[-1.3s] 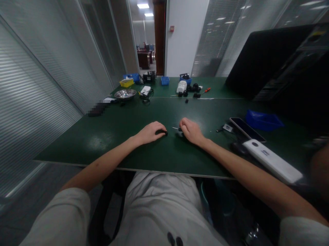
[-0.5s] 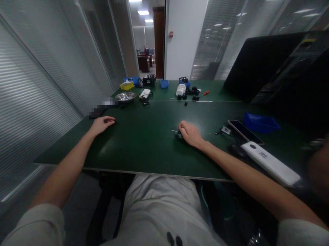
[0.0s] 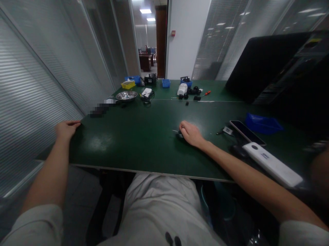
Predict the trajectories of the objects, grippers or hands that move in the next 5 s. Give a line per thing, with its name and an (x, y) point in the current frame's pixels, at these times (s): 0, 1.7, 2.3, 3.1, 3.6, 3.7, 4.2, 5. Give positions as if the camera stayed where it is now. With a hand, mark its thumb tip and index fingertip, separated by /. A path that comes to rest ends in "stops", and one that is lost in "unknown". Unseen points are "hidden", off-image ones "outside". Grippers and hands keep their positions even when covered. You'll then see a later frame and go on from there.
small black-handled screwdriver: (180, 132) (180, 133) (180, 132) (178, 135) stops
small black plastic part: hidden (82, 125) (163, 133) stops
left hand: (81, 124)/(79, 123) (88, 120)/(84, 121) (167, 134)/(166, 135) (166, 138)/(167, 135) stops
right hand: (182, 128)/(181, 131) (180, 131)/(180, 130) (180, 131)/(181, 130) (176, 136)/(175, 137) (175, 136)/(174, 137) stops

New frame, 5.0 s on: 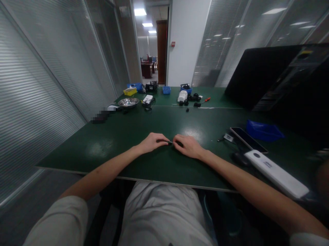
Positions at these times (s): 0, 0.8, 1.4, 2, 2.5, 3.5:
small black plastic part: (164, 141) (166, 142) (165, 142) (165, 140) (164, 139) (80, 132)
left hand: (168, 144)/(171, 143) (170, 145)/(172, 144) (166, 139)/(168, 137) (167, 143)/(169, 141) (167, 141)/(170, 139) (85, 132)/(84, 131)

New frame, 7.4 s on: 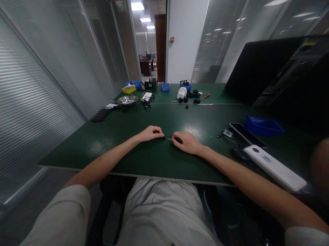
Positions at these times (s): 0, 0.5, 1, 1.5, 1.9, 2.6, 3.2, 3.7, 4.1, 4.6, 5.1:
small black plastic part: (159, 134) (160, 137) (162, 138) (163, 139) (164, 139) (166, 139) (166, 139) (166, 138) (166, 137) (166, 140) (165, 139)
left hand: (162, 135)/(161, 136) (165, 140)/(167, 138) (166, 141)/(168, 139) (166, 141)/(169, 140) (166, 141)/(170, 140) (167, 141)/(171, 139) (165, 140)/(170, 138) (165, 140)/(170, 138) (166, 137)/(171, 134) (167, 141)/(171, 140) (164, 134)/(165, 135)

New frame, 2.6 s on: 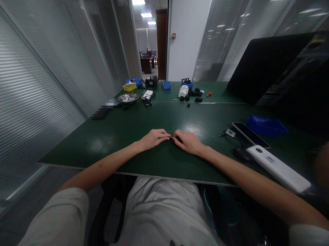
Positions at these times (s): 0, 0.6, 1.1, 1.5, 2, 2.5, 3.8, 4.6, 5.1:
small black plastic part: (167, 138) (167, 138) (167, 137) (168, 136) (168, 139) (167, 138) (157, 131) (84, 125) (82, 124)
left hand: (169, 140)/(173, 138) (167, 139)/(171, 137) (167, 139)/(172, 137) (167, 136)/(173, 133) (169, 140)/(172, 139) (165, 133)/(166, 134) (159, 132)/(161, 130) (88, 124)/(87, 124) (86, 124)/(85, 121)

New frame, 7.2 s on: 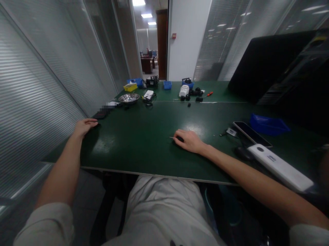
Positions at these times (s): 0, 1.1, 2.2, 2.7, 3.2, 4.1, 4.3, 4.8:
small black plastic part: (93, 124) (163, 137) (165, 137) (168, 139) (168, 139) (166, 138) stops
left hand: (105, 123)/(102, 121) (168, 141)/(169, 137) (169, 140)/(171, 139) (168, 141)/(172, 138) (170, 140)/(173, 140) (169, 140)/(172, 139) stops

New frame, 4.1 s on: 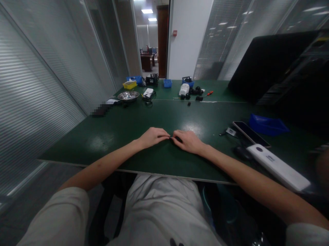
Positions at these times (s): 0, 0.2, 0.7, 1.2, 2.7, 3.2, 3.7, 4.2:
small black plastic part: (166, 137) (165, 136) (165, 135) (166, 137) (139, 126) (86, 126) (84, 124) (83, 124)
left hand: (168, 139)/(171, 138) (168, 138)/(171, 137) (169, 137)/(171, 137) (167, 134)/(168, 134) (142, 128)/(144, 125) (90, 125)/(90, 124) (88, 124)/(88, 123) (87, 123)/(87, 122)

